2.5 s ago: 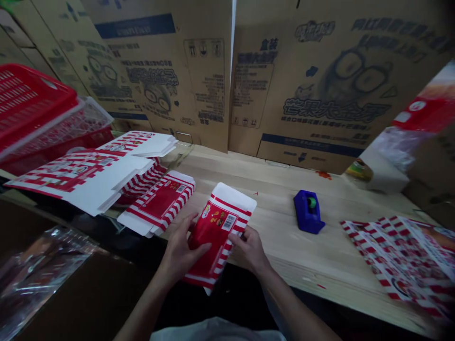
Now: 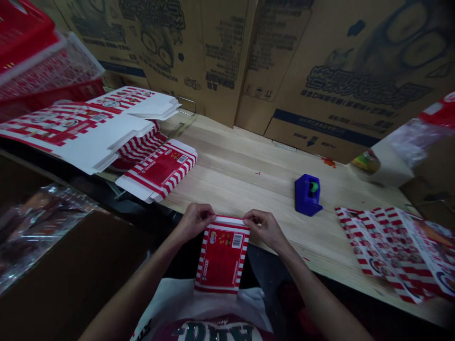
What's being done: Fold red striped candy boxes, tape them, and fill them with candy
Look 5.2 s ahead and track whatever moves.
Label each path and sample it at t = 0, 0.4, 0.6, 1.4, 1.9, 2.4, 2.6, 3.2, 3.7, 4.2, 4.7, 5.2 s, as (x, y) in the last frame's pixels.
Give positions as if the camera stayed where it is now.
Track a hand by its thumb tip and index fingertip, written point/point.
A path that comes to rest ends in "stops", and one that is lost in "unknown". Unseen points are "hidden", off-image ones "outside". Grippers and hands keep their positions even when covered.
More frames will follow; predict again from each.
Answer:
red striped candy box: (223, 255) (222, 258) (223, 258) (221, 257) (222, 254) (221, 255) (222, 253) (208, 246) (212, 254) (196, 171) (165, 169) (165, 169)
left hand: (215, 216)/(215, 220) (214, 217)/(213, 222) (218, 220)/(211, 223) (213, 223)/(211, 222) (216, 221)/(214, 216) (217, 221)/(215, 215) (219, 218)/(217, 212) (235, 211)/(235, 212) (240, 221)/(241, 221) (153, 168)/(150, 173) (110, 212)/(100, 207) outside
right hand: (244, 220)/(243, 224) (243, 224)/(243, 229) (241, 223)/(246, 229) (262, 224)/(261, 216) (316, 199)/(315, 202) unknown

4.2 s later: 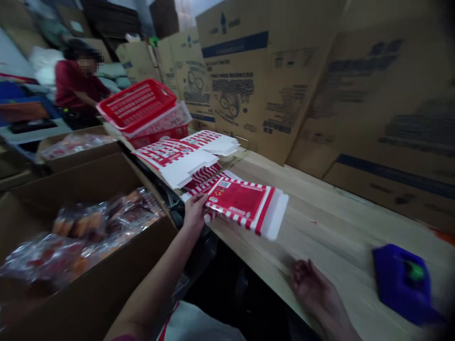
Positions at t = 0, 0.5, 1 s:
red striped candy box: (244, 203) (219, 195) (219, 195)
left hand: (212, 193)/(208, 196) (179, 219)/(173, 214) (57, 215)/(43, 222)
right hand: (306, 261)/(305, 263) (278, 254)/(275, 252) (112, 209)/(119, 214)

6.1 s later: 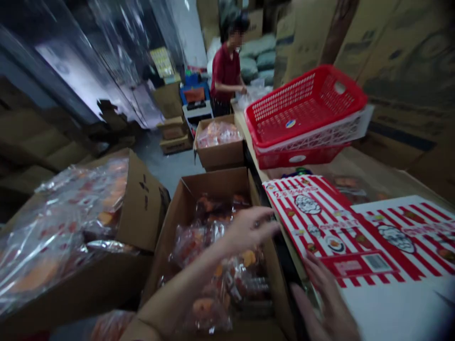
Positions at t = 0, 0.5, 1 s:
right hand: (286, 274)/(294, 252) (211, 250)/(214, 245) (191, 256)/(194, 254)

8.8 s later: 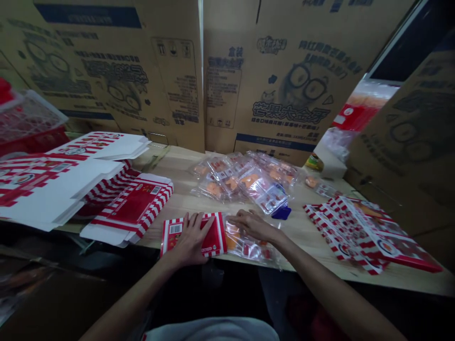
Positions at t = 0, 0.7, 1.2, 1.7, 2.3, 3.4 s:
red striped candy box: (195, 236) (195, 237) (200, 236) (222, 288) (220, 302) (218, 304)
clear candy bag: (250, 242) (241, 233) (231, 243) hidden hidden hidden
left hand: (205, 255)/(213, 218) (207, 263)/(213, 222) (217, 249)/(207, 214) (208, 258)/(202, 235) (206, 256)/(200, 249) (206, 254)/(205, 260)
right hand: (236, 224)/(225, 219) (263, 229)/(261, 230) (238, 238)/(245, 237) (241, 250)/(241, 236) (233, 254)/(235, 249) (231, 252)/(233, 256)

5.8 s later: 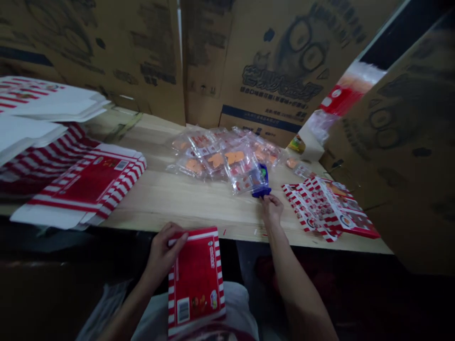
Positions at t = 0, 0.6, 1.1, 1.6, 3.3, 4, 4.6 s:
red striped candy box: (196, 279) (199, 280) (198, 282) (196, 261) hidden hidden hidden
red striped candy box: (87, 185) (87, 185) (87, 185) (87, 185) (90, 185) (172, 233) (180, 209)
left hand: (187, 235)/(188, 238) (197, 234)/(199, 238) (196, 237)/(199, 240) (189, 251)/(190, 239) (115, 194)/(78, 156) (181, 260)/(172, 215) (177, 243)/(152, 199)
right hand: (265, 196)/(267, 200) (208, 237)/(211, 237) (200, 248)/(205, 233) (216, 217)/(217, 224) (241, 197)/(243, 191) (189, 206)/(192, 203) (193, 221)/(201, 196)

